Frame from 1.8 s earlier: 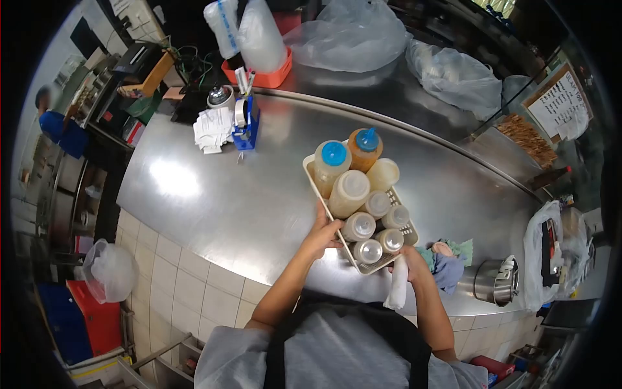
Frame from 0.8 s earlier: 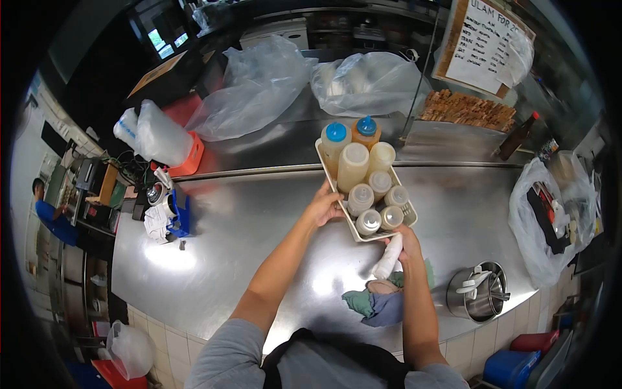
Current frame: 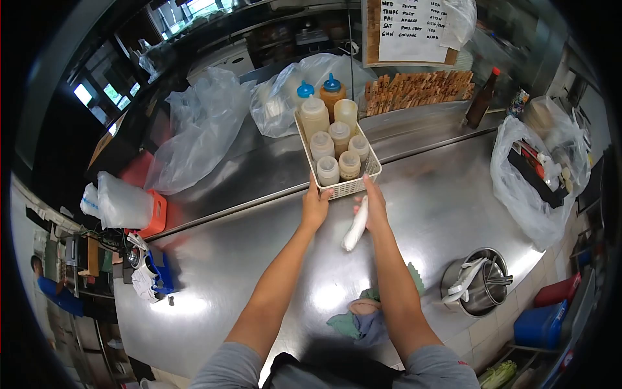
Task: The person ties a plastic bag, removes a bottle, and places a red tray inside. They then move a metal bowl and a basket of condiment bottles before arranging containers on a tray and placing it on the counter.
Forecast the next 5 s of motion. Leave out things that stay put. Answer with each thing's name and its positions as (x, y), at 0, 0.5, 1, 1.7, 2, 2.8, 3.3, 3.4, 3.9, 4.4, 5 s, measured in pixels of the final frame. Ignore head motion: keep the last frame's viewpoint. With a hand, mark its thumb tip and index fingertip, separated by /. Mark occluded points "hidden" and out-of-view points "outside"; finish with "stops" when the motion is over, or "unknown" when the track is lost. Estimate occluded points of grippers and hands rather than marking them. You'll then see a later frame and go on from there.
smooth rolled white cloth: (356, 226) (345, 205) (348, 201) (352, 193) (352, 192) (350, 194) (352, 192) (352, 191) (350, 194) (352, 195) hidden
left hand: (331, 190)/(314, 169) (328, 196)/(316, 179) (334, 185)/(328, 183) (333, 180)/(328, 180) (330, 183)/(326, 184) (333, 178)/(329, 180) (332, 178)/(327, 180) (332, 176)/(328, 177) (330, 175)/(327, 177) (331, 180)/(327, 182) (336, 196)/(325, 182)
right hand: (363, 179)/(367, 182) (345, 222)/(355, 201) (339, 210)/(360, 195) (350, 198)/(371, 184) (363, 192)/(377, 180) (348, 194)/(372, 178) (361, 193)/(372, 175) (365, 190)/(368, 174) (357, 190)/(364, 182) (354, 193)/(370, 180) (369, 187)/(371, 179)

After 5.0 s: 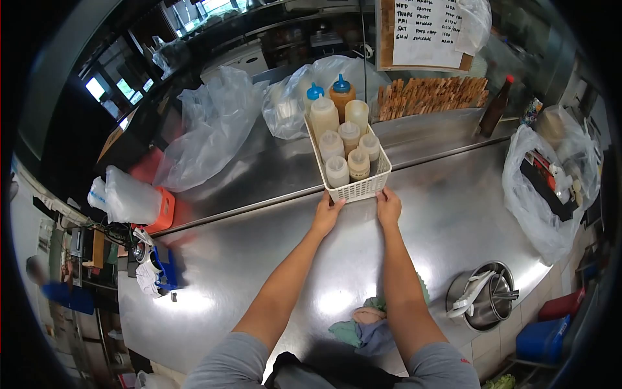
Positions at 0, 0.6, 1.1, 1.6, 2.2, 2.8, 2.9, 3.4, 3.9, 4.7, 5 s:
left hand: (345, 202)/(334, 187) (341, 206)/(336, 195) (347, 204)/(335, 189) (353, 196)/(331, 169) (289, 342)/(287, 334) (292, 341)/(295, 342) (289, 338)/(293, 339) (465, 385)/(474, 370) (524, 323)/(526, 318) (544, 176)/(544, 168) (542, 152)/(535, 145)
right hand: (380, 193)/(382, 185) (380, 194)/(382, 185) (377, 196)/(384, 184) (375, 198)/(385, 184) (299, 335)/(296, 334) outside outside (488, 367)/(486, 362) (559, 287)/(557, 284) (578, 215)/(573, 216) (567, 207)/(564, 205)

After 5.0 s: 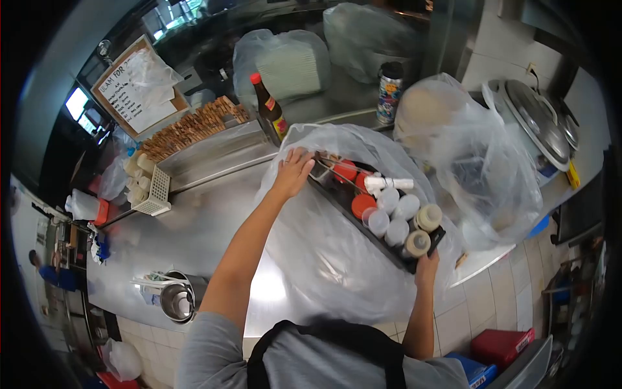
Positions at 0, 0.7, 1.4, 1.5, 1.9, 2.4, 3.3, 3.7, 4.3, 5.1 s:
long black tray of containers: (375, 209) (351, 227) (348, 230) (350, 229) (346, 224) (333, 228) (286, 224) (189, 228) (150, 241) (145, 262)
tied white cloth roll: (389, 184) (375, 203) (371, 203) (371, 204) (371, 196) (355, 193) (301, 181) (187, 189) (142, 223) (128, 247)
left hand: (312, 163)/(311, 153) (262, 186)/(278, 195) (260, 195)/(270, 202) (261, 195)/(275, 203) (250, 187)/(265, 197) (216, 200)/(243, 209) (159, 217)/(191, 218) (100, 225)/(129, 227) (108, 252)/(119, 251) (113, 291)/(119, 290)
right hand: (422, 245)/(425, 239) (434, 257)/(438, 250) (433, 241)/(432, 241) (431, 241)/(430, 242) (441, 241)/(441, 239) (451, 228)/(448, 223) (445, 200)/(435, 193) (299, 199)/(297, 192) (185, 223)/(185, 222) (148, 235)/(156, 235)

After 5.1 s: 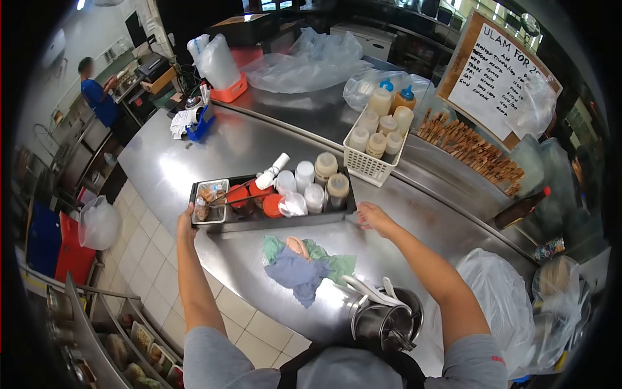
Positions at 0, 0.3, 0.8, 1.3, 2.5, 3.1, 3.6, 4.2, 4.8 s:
long black tray of containers: (273, 202) (257, 198) (254, 185) (271, 180) (305, 166) (327, 181) (359, 203) (402, 228) (417, 236)
tied white cloth roll: (272, 171) (247, 167) (237, 163) (248, 154) (248, 154) (248, 154) (248, 154) (252, 154) (264, 155)
left hand: (192, 202)/(200, 206) (185, 229)/(192, 228) (216, 240)/(224, 232) (277, 232)/(280, 237) (338, 265)/(335, 241) (268, 206)/(258, 194) (267, 168)/(257, 161) (265, 177)/(255, 164) (264, 173)/(260, 167)
right hand: (360, 203)/(358, 207) (393, 234)/(388, 235) (413, 246)/(406, 243) (369, 230)/(363, 227) (344, 204)/(344, 213) (379, 218)/(370, 223) (429, 234)/(419, 237) (473, 256)/(465, 262) (484, 260)/(477, 270)

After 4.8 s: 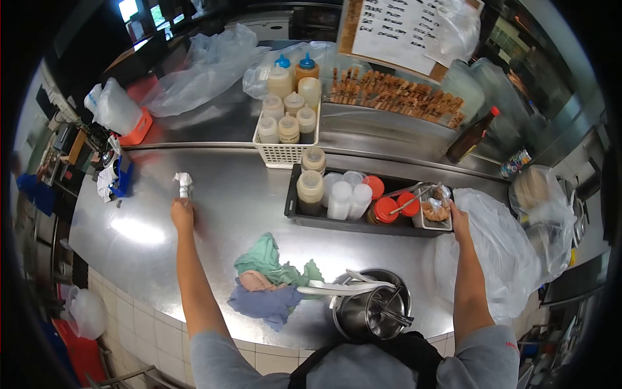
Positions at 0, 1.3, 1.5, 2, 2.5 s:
long black tray of containers: (370, 203) (385, 198) (397, 197) (401, 168) (396, 157)
tied white cloth roll: (184, 186) (301, 244) stops
left hand: (191, 204)/(185, 199) (319, 215)/(314, 209) (329, 214)/(327, 209) (328, 171)/(325, 166) (327, 159)/(324, 161)
right hand: (451, 202)/(448, 213) (460, 187)/(456, 200) (459, 182)/(456, 196) (462, 163)/(457, 174) (454, 153)/(449, 161)

